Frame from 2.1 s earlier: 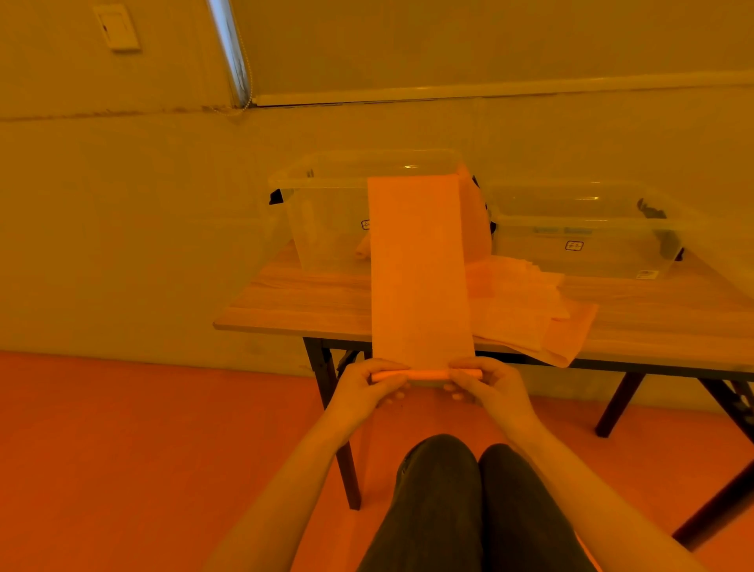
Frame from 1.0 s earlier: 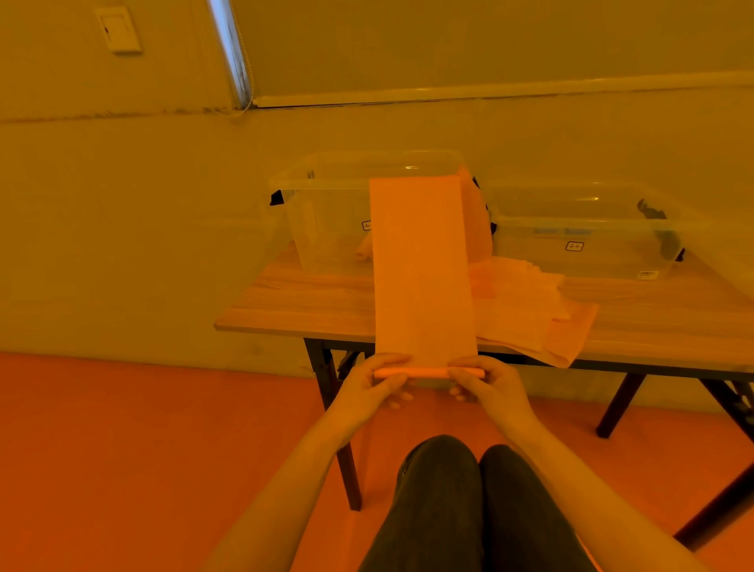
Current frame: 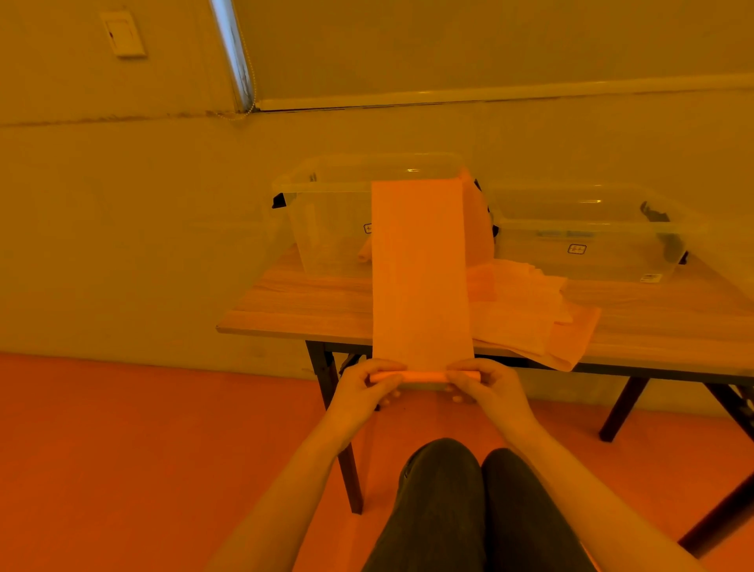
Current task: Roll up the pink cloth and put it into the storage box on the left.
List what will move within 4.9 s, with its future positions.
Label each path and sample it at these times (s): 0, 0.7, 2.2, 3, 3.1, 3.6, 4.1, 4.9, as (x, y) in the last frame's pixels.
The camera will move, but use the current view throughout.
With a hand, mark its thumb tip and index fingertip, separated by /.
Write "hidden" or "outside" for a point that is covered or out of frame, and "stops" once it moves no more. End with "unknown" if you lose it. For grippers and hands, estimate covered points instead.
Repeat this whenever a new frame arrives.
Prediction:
long pink cloth strip: (421, 283) (419, 283) (423, 279) (424, 276) (425, 275) (427, 272) (426, 269) (423, 267)
left hand: (399, 375)/(407, 365) (395, 369)/(404, 365) (401, 366)/(407, 357) (405, 361)/(410, 351) (406, 364)/(410, 349) (405, 358)/(410, 344) (407, 354)/(411, 339) (401, 342)/(407, 335)
right hand: (449, 377)/(447, 368) (447, 381)/(445, 368) (448, 368)/(446, 358) (454, 363)/(451, 355) (455, 361)/(451, 355) (456, 356)/(453, 353) (458, 350)/(455, 341) (452, 348)/(450, 335)

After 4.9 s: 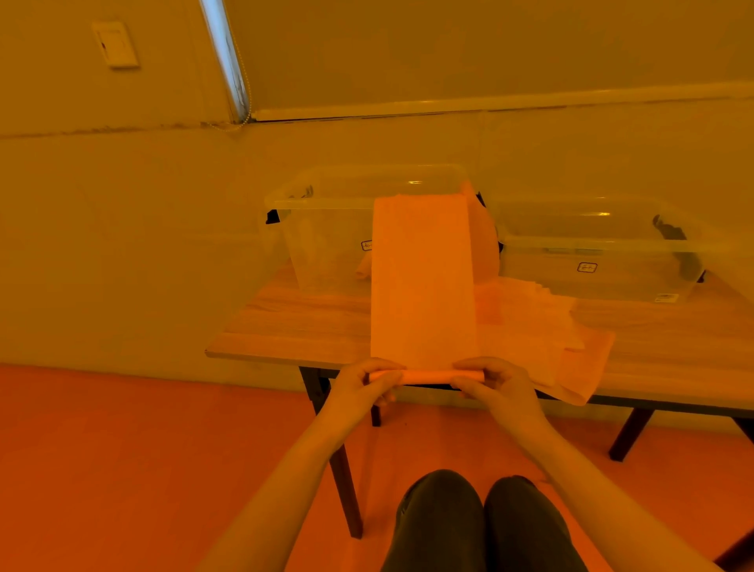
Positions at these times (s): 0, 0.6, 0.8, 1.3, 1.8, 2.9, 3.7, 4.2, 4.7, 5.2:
long pink cloth strip: (423, 291) (426, 288) (425, 286) (426, 286) (428, 286) (433, 289) (433, 286) (437, 278) (441, 279) (443, 287)
left hand: (400, 373)/(406, 365) (404, 370)/(408, 355) (402, 364)/(410, 355) (400, 359)/(409, 355) (402, 358)/(410, 352) (411, 368)/(414, 362) (405, 371)/(407, 358) (408, 358)/(411, 344) (410, 358)/(411, 348) (413, 368)/(414, 358)
right hand: (454, 380)/(453, 364) (455, 372)/(452, 360) (454, 373)/(453, 357) (453, 371)/(454, 353) (455, 371)/(457, 354) (462, 372)/(465, 359) (464, 379)/(468, 360) (474, 358)/(479, 338) (472, 364)/(479, 347) (476, 372)/(482, 362)

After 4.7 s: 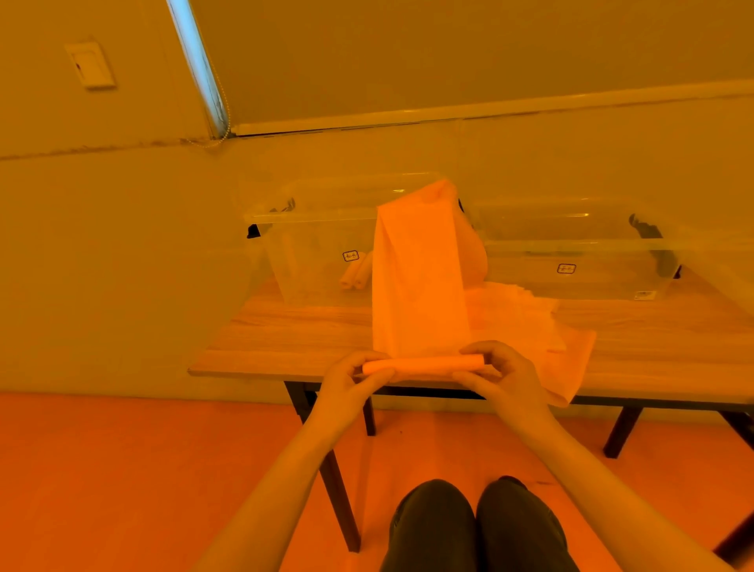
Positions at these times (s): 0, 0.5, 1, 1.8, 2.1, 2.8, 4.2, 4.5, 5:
long pink cloth strip: (419, 287) (423, 294) (434, 360) (449, 324) (452, 314) stops
left hand: (392, 368)/(393, 358) (396, 377)/(397, 367) (399, 388)/(401, 379) (418, 298)/(419, 291) (427, 286)/(426, 272) (419, 291)/(416, 278) (418, 298)/(416, 287) (421, 304)/(418, 287) (418, 299)/(414, 282)
right hand: (454, 370)/(460, 353) (459, 378)/(464, 368) (463, 404)/(467, 396) (486, 315)/(486, 297) (488, 289)/(490, 275) (477, 293)/(478, 278) (480, 298)/(484, 281) stops

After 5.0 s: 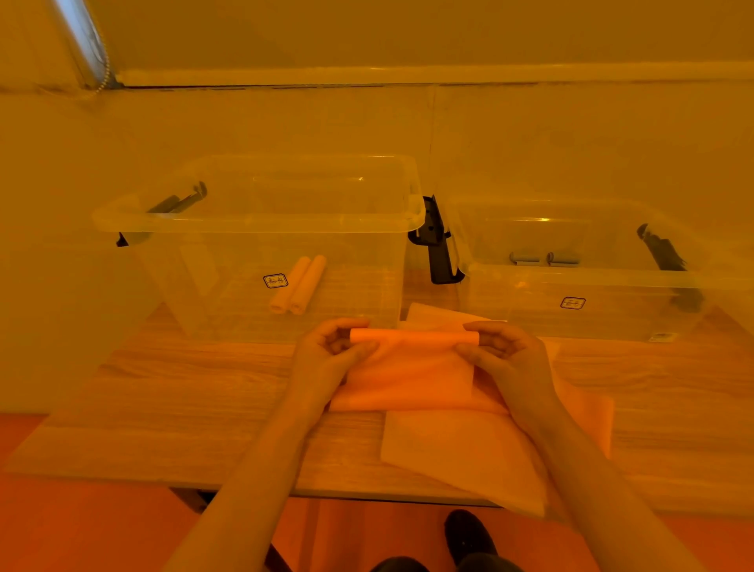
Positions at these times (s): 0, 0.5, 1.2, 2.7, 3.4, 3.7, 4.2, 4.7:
long pink cloth strip: (411, 368) (408, 365) (405, 361) (409, 388) (413, 385) stops
left hand: (372, 343)/(367, 320) (371, 338)/(365, 317) (368, 331)/(362, 313) (367, 355)/(362, 338) (374, 356)/(370, 347) (376, 366)/(374, 344) stops
right hand: (457, 347)/(465, 323) (460, 339)/(459, 328) (452, 350)/(460, 323) (454, 348)/(452, 331) (461, 350)/(460, 336) (455, 363)/(455, 342) (457, 361)/(457, 341) (456, 361)/(462, 332)

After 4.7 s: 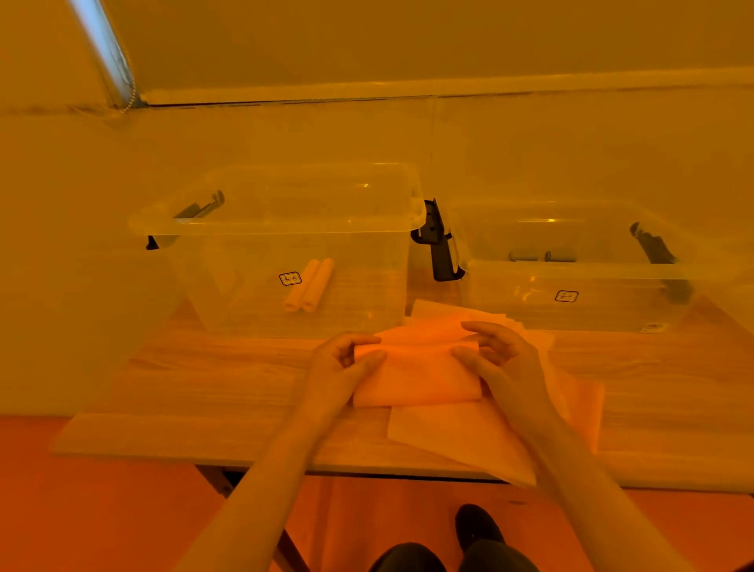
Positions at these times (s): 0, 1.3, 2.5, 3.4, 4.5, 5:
long pink cloth strip: (417, 369) (415, 360) (426, 367) (427, 357) (418, 347) (417, 350)
left hand: (382, 352)/(380, 338) (382, 351)/(375, 331) (389, 336)/(384, 318) (387, 330)/(384, 316) (382, 328)/(380, 317) (385, 333)/(381, 321)
right hand: (458, 348)/(463, 322) (452, 351)/(459, 329) (474, 323)/(472, 318) (471, 328)/(476, 307) (464, 340)/(468, 309) (465, 337)/(469, 312)

